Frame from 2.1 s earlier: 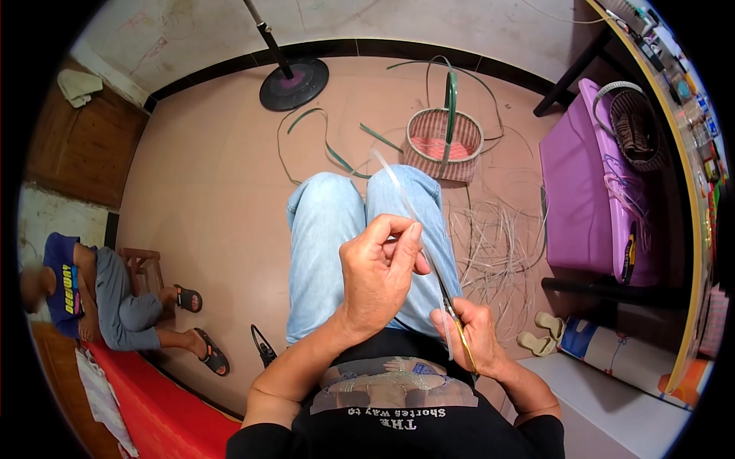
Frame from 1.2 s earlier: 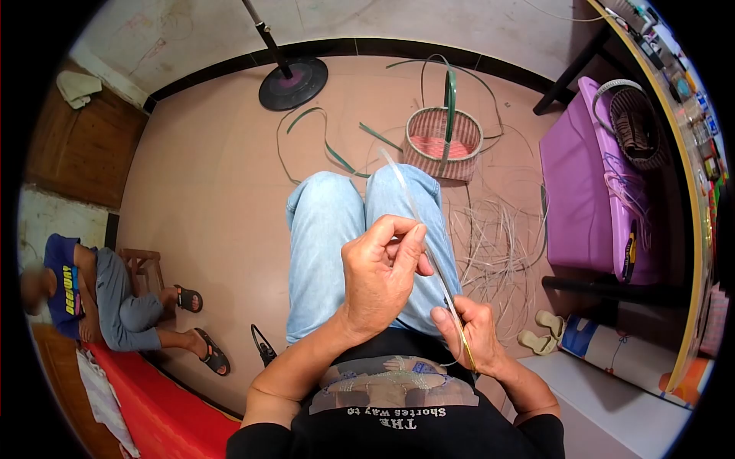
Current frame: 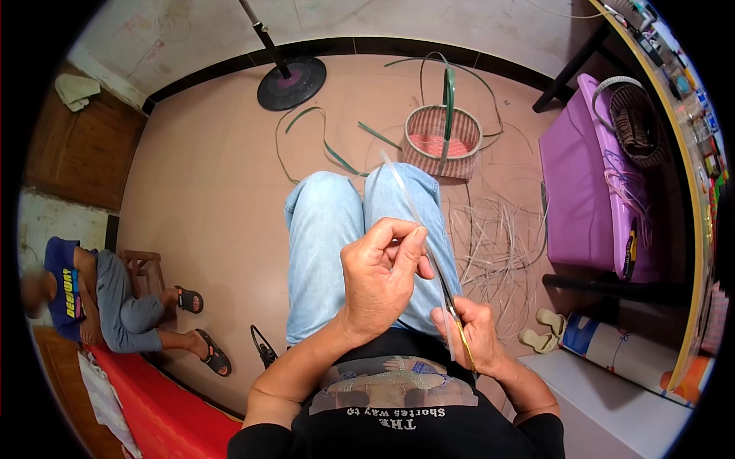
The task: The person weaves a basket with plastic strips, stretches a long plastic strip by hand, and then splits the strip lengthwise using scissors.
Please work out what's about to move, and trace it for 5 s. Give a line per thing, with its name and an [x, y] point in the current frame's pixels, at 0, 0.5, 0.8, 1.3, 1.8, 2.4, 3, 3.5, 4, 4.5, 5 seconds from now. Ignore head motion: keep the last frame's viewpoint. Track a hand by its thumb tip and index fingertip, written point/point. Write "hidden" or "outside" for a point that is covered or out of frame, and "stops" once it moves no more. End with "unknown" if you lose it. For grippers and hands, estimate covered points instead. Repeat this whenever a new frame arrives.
translucent white plastic strip: [423, 233] [423, 234] [423, 233] [420, 224] [423, 227] [420, 220] [426, 225] [419, 213] [427, 222] stops
left hand: [422, 235]/[422, 238] [423, 235]/[423, 239] [423, 235]/[423, 239] [418, 221]/[423, 226] [423, 225]/[427, 228] [417, 217]/[425, 226] [426, 221]/[429, 230] [416, 211]/[424, 220] [425, 219]/[431, 227] [418, 212]/[427, 224] [426, 216]/[433, 227]

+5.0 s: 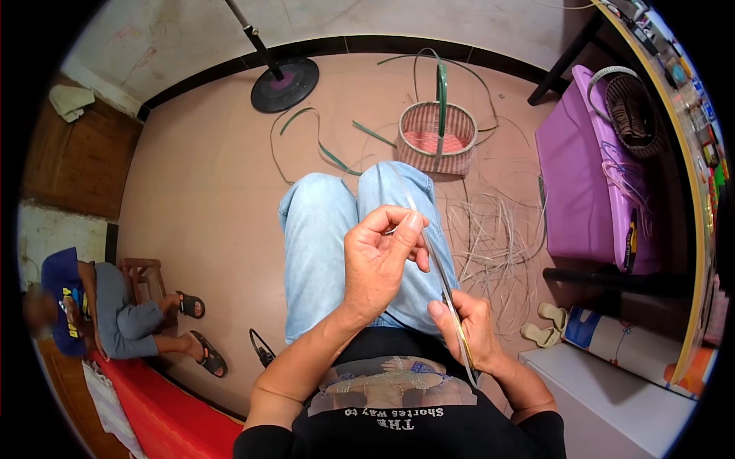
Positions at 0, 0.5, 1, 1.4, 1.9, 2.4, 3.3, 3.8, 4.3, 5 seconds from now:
gold-handled scissors: [448, 299] [449, 302] [451, 301] [450, 302] [449, 303] [450, 300] [457, 300] [478, 267] [488, 287] [489, 275]
translucent white plastic strip: [419, 220] [417, 220] [423, 223] [422, 223] [418, 218] [423, 222] [415, 215] [444, 256] [404, 208] [401, 207]
left hand: [416, 215]/[424, 226] [410, 212]/[421, 221] [422, 221]/[428, 226] [420, 222]/[426, 227] [413, 213]/[421, 219] [421, 218]/[426, 225] [410, 212]/[418, 218] [443, 259]/[445, 255] [399, 209]/[408, 210] [393, 189]/[394, 201]
right hand: [428, 306]/[455, 322] [427, 306]/[456, 325] [430, 305]/[457, 323] [431, 304]/[454, 324] [429, 307]/[454, 324] [429, 304]/[457, 321] [435, 298]/[456, 315] [455, 284]/[448, 289] [458, 297]/[464, 316] [466, 287]/[462, 311]

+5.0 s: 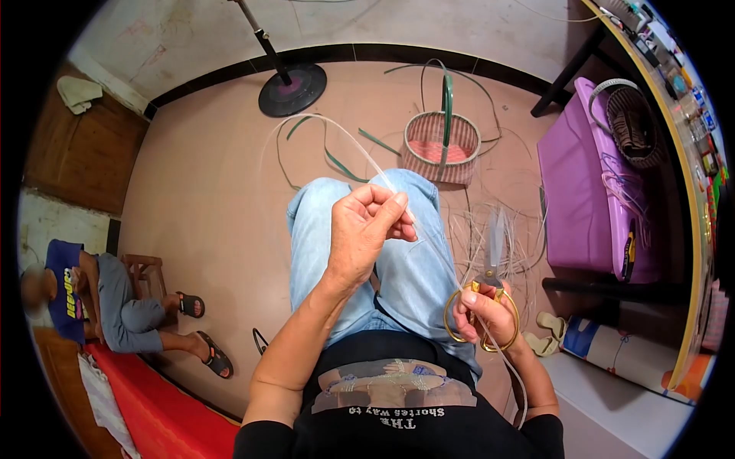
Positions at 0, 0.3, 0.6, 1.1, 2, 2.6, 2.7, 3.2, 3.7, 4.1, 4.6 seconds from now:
gold-handled scissors: [490, 279] [478, 273] [472, 269] [457, 286] [450, 303] [444, 299] [443, 298] [455, 282] [462, 276] [467, 271] [468, 269]
translucent white plastic strip: [409, 212] [416, 226] [422, 235] [414, 233] [406, 233] [396, 224] [388, 220] [379, 218] [390, 225] [398, 234] [392, 226]
left hand: [402, 195]/[402, 207] [412, 209]/[409, 220] [418, 224]/[419, 236] [412, 225]/[415, 236] [400, 223]/[407, 232] [388, 217]/[397, 220] [383, 216]/[393, 219] [375, 211]/[386, 222] [384, 223]/[397, 229] [391, 229]/[402, 228] [384, 222]/[397, 232]
right hand: [468, 290]/[464, 313] [454, 282]/[450, 300] [445, 284]/[444, 298] [442, 292]/[446, 312] [434, 314]/[455, 330] [429, 314]/[450, 322] [433, 312]/[449, 319] [438, 295]/[458, 309] [434, 294]/[439, 300] stops

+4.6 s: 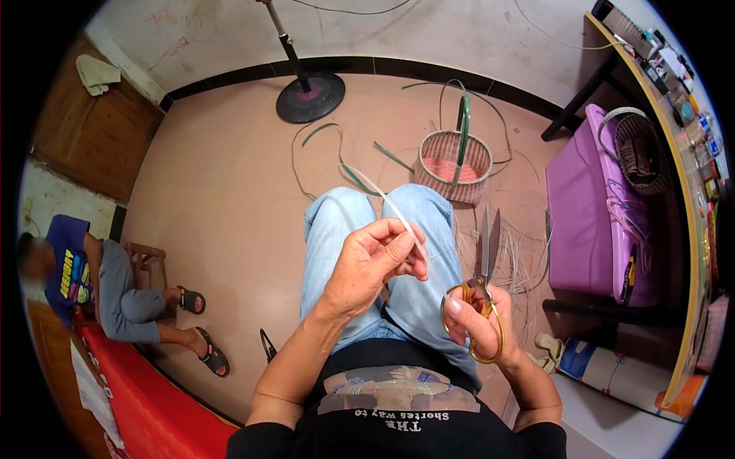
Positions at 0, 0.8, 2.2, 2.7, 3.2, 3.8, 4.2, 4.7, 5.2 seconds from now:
gold-handled scissors: [481, 282] [447, 301] [442, 307] stops
left hand: [409, 234]/[420, 244] [402, 240]/[405, 248] [412, 243]/[415, 249] [413, 243]/[415, 253] [408, 229]/[413, 242] [410, 228]/[416, 239] stops
right hand: [450, 304]/[452, 311] [430, 319]/[447, 326] [429, 321]/[451, 332] stops

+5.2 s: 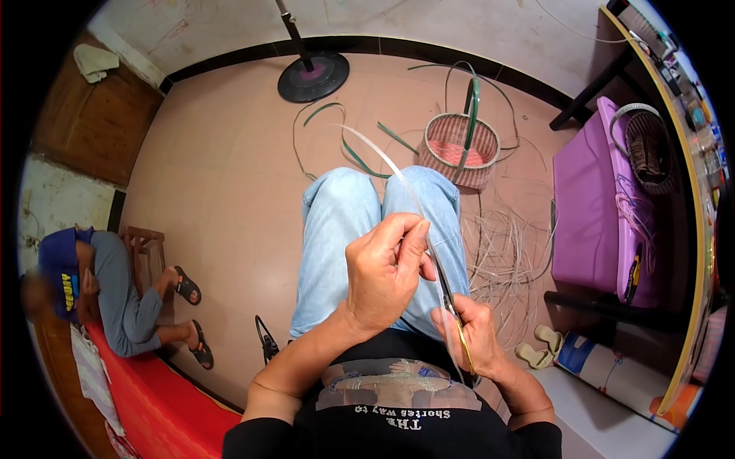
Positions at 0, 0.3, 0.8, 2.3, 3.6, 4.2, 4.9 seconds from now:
gold-handled scissors: [450, 303] [449, 303] [449, 302] [452, 299] [454, 299] [453, 300] [465, 289]
left hand: [426, 229]/[425, 231] [426, 227]/[425, 230] [424, 218]/[426, 225] [426, 213]/[430, 221] [426, 216]/[431, 225] [431, 221]/[435, 228] [428, 232]/[433, 236]
right hand: [432, 312]/[453, 326] [432, 310]/[451, 325] [428, 304]/[448, 321] [430, 301]/[452, 320] [435, 301]/[448, 318] [432, 303]/[455, 321] [444, 294]/[450, 312]

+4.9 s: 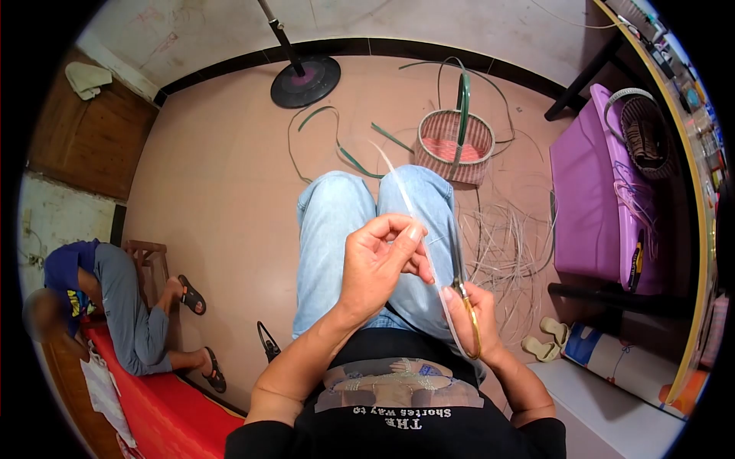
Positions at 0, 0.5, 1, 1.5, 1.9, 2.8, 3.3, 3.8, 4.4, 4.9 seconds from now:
gold-handled scissors: [461, 286] [459, 289] [466, 300] [470, 307] [471, 305] [460, 281] [435, 314] [438, 312] stops
translucent white plastic strip: [421, 235] [411, 245] [387, 239] [377, 245] [386, 251] [410, 269] [390, 251] [394, 248] [400, 249] [402, 250]
left hand: [418, 231]/[424, 235] [408, 238]/[411, 237] [331, 179]/[339, 180] [309, 173]/[315, 172] [311, 177]/[318, 175] [406, 264]/[412, 270] [385, 244]/[390, 251] [390, 244]/[395, 251] [397, 245]/[401, 253] [401, 248]/[403, 254]
right hand: [440, 292]/[447, 310] [433, 302]/[440, 312] [442, 316]/[453, 324] [448, 325]/[462, 335] [451, 326]/[463, 335] [440, 296]/[445, 316] [421, 330]/[441, 339] [421, 329]/[449, 334] [423, 326]/[452, 332] [424, 328]/[455, 331]

